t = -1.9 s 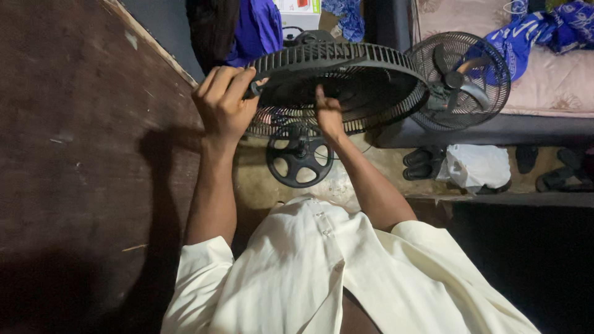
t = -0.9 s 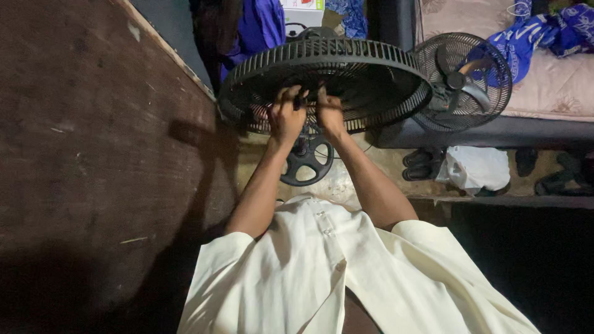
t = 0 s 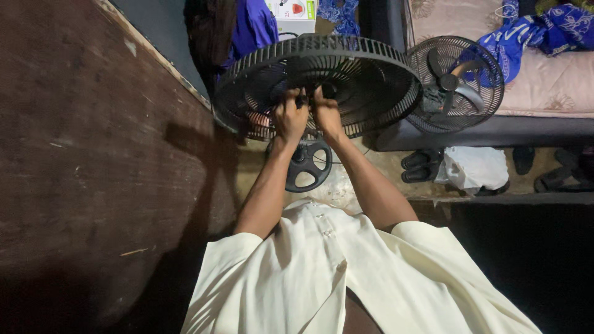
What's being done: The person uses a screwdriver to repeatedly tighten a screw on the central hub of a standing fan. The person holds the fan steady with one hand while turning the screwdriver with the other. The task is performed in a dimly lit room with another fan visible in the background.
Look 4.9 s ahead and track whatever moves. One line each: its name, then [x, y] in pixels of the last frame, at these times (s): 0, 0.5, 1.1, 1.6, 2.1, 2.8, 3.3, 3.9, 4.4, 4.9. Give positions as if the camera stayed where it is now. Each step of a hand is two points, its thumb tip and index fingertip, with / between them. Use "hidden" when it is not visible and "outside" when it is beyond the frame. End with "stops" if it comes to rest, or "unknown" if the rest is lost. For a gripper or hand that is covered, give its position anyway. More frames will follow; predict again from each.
long screwdriver with dark handle: [301, 100] [296, 130] [283, 133] [283, 130] [284, 128] [287, 135] [293, 137] [296, 139] [296, 139] [302, 140]
left hand: [303, 92]/[299, 92] [307, 131]/[298, 131] [279, 145]/[282, 144] [276, 135]/[279, 135] [277, 135]/[279, 135] [284, 141]/[284, 142] [293, 144]/[291, 143] [298, 145]/[294, 143] [297, 146]/[296, 147] [296, 150]/[307, 151]
right hand: [319, 86]/[311, 109] [316, 88]/[312, 109] [313, 87]/[312, 107] [316, 83]/[314, 110] [317, 82]/[311, 109] [316, 84]/[310, 111] [315, 85]/[306, 106] [314, 86]/[303, 105] [315, 86]/[304, 106] [315, 85]/[297, 107]

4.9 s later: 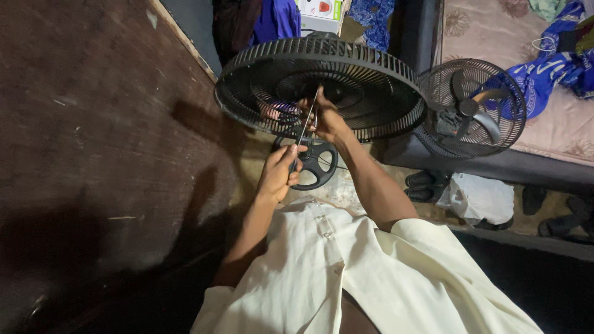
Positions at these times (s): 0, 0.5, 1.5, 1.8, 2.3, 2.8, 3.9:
left hand: [293, 148]/[304, 151] [299, 148]/[308, 150] [296, 153]/[304, 142] [300, 153]/[303, 142] [302, 154]/[302, 141] [304, 154]/[298, 141] [294, 155]/[301, 146]
right hand: [323, 87]/[303, 106] [326, 87]/[301, 103] [326, 88]/[315, 108] [325, 91]/[319, 101] [321, 95]/[318, 106] [320, 94]/[315, 103] [334, 103]/[337, 110]

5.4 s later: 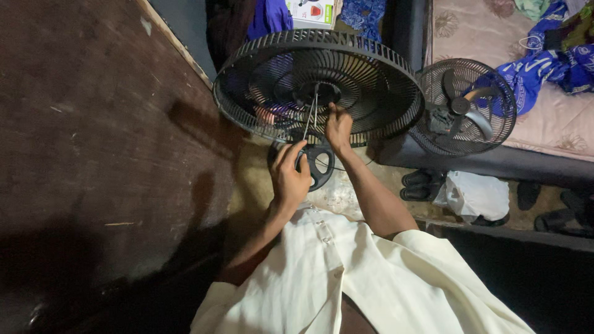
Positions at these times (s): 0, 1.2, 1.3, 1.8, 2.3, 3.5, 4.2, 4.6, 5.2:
long screwdriver with dark handle: [304, 136] [307, 143] [308, 143] [302, 133] [303, 152] [304, 142] [304, 141] [305, 141] [297, 143]
left hand: [303, 155]/[304, 141] [302, 157]/[306, 139] [304, 156]/[306, 139] [298, 152]/[296, 133] [300, 162]/[307, 150] [298, 147]/[311, 136] [298, 147]/[311, 136] [298, 147]/[311, 136] [291, 140]/[305, 132]

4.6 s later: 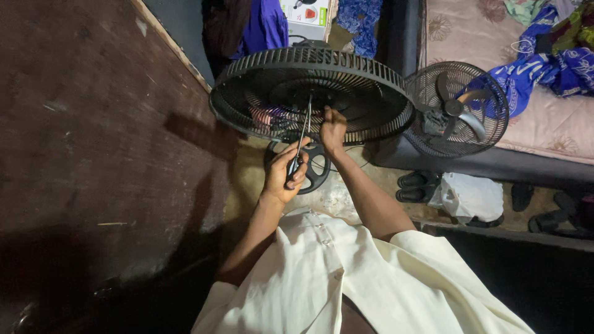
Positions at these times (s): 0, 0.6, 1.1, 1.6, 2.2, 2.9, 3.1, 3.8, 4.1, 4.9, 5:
long screwdriver with dark handle: [300, 145] [292, 147] [294, 140] [293, 132] [302, 145] [295, 158] [292, 167] [264, 191] [208, 166] [189, 95] [185, 87]
left hand: [293, 151]/[306, 140] [287, 144]/[300, 136] [296, 147]/[299, 137] [295, 155]/[286, 130] [305, 150]/[300, 132] [301, 161]/[297, 145] [297, 173]/[295, 157] [267, 203]/[268, 185] [227, 161]/[207, 153] [204, 103]/[197, 102] [202, 103]/[196, 101]
right hand: [328, 107]/[326, 118] [329, 108]/[326, 119] [328, 105]/[325, 115] [328, 105]/[325, 114] [323, 111]/[321, 119] [337, 159]/[335, 156] [332, 163]/[327, 159] [316, 166]/[316, 175] [314, 162]/[316, 157] [328, 113]/[329, 112] [324, 112]/[327, 112]

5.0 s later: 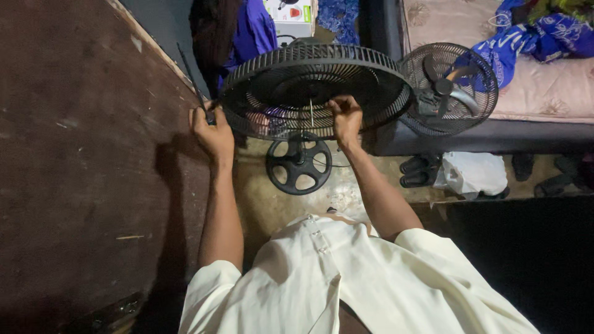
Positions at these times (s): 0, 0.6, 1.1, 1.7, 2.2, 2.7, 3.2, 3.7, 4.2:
long screwdriver with dark handle: [200, 95] [198, 88] [202, 87] [198, 85] [199, 95] [231, 155] [317, 140] stops
left hand: [217, 108]/[212, 106] [215, 102]/[211, 101] [218, 102]/[213, 100] [217, 103]/[210, 103] [218, 107]/[212, 110] [235, 145]/[233, 144] [316, 153]/[319, 142] [313, 146]/[315, 137] [313, 145]/[318, 137]
right hand: [331, 103]/[333, 102] [333, 98]/[333, 96] [336, 100]/[334, 95] [335, 93]/[342, 93] [335, 91]/[338, 94] [334, 91]/[339, 94] [332, 94]/[333, 102] [332, 93]/[329, 100] [336, 94]/[331, 96]

